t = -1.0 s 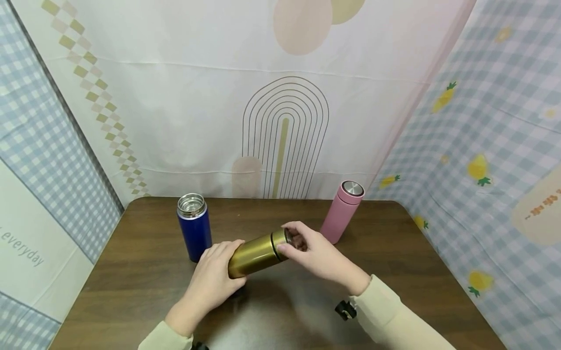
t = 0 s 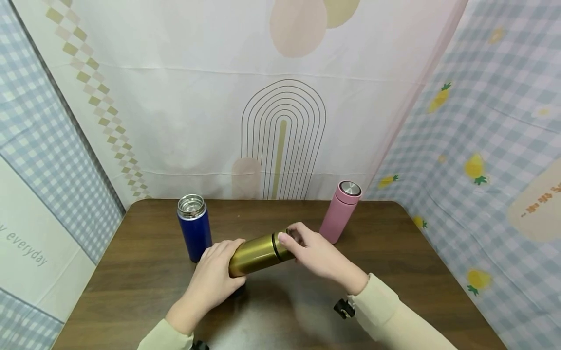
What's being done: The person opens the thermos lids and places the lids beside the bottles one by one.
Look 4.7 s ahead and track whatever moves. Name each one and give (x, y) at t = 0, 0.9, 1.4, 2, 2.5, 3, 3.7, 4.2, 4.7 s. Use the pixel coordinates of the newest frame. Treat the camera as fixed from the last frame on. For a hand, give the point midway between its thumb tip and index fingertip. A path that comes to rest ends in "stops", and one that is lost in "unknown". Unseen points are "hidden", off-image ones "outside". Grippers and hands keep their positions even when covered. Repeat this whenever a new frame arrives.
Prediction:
gold thermos bottle: (252, 256) (249, 258) (244, 256) (241, 258) (241, 265) (247, 268) (243, 260) (257, 235) (276, 237)
gold thermos lid: (283, 246) (282, 244) (280, 244) (280, 246) (281, 252) (286, 250) (298, 240) (313, 241) (322, 249)
left hand: (247, 258) (245, 260) (243, 259) (240, 261) (242, 269) (247, 274) (244, 269) (258, 242) (280, 241)
right hand: (283, 237) (281, 243) (279, 245) (280, 247) (281, 253) (284, 251) (298, 241) (311, 240) (319, 246)

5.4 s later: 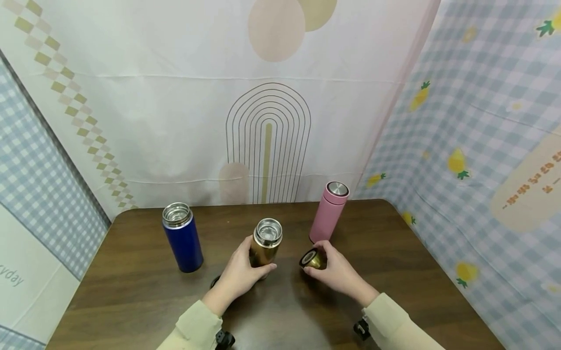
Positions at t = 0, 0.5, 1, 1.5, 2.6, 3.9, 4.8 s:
gold thermos lid: (312, 260) (311, 274) (315, 273) (314, 273) (310, 273) (312, 282) (312, 282)
left hand: (270, 249) (266, 252) (258, 250) (256, 250) (259, 248) (289, 278) (324, 227)
right hand: (311, 257) (310, 268) (312, 267) (312, 266) (309, 270) (333, 256) (348, 196)

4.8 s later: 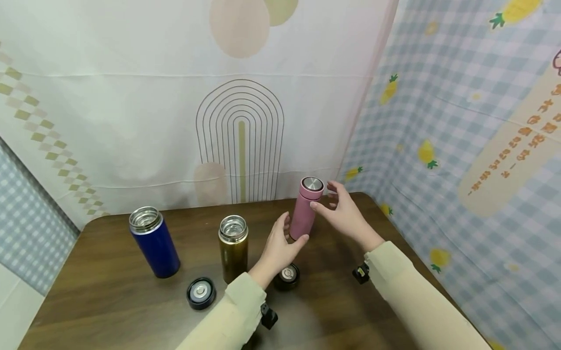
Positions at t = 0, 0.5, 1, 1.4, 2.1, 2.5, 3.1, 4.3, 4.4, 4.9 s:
pink thermos bottle: (302, 217) (304, 217) (303, 226) (304, 250) (281, 264) (278, 274) (272, 270) (268, 277) stops
pink thermos lid: (311, 187) (312, 188) (314, 200) (320, 213) (301, 230) (301, 243) (297, 241) (296, 253) (296, 253) (291, 252)
left hand: (300, 223) (307, 217) (305, 230) (302, 252) (281, 271) (277, 281) (271, 278) (266, 283) stops
right hand: (322, 191) (318, 188) (312, 199) (316, 214) (299, 232) (293, 243) (289, 239) (290, 246) stops

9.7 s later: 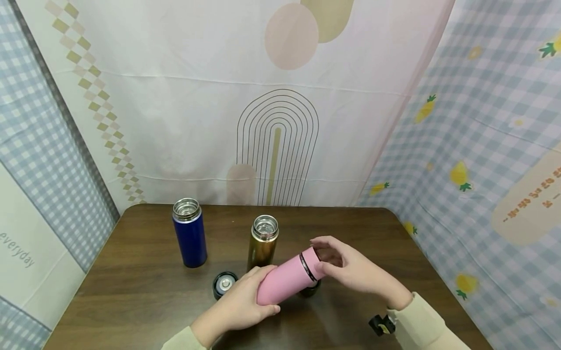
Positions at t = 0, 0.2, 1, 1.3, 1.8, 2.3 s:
pink thermos bottle: (284, 280) (284, 280) (291, 275) (321, 249) (310, 223) (304, 232)
pink thermos lid: (316, 262) (318, 263) (345, 249) (346, 266) (339, 276) (336, 277)
right hand: (315, 253) (316, 251) (339, 246) (342, 264) (338, 274) (335, 273)

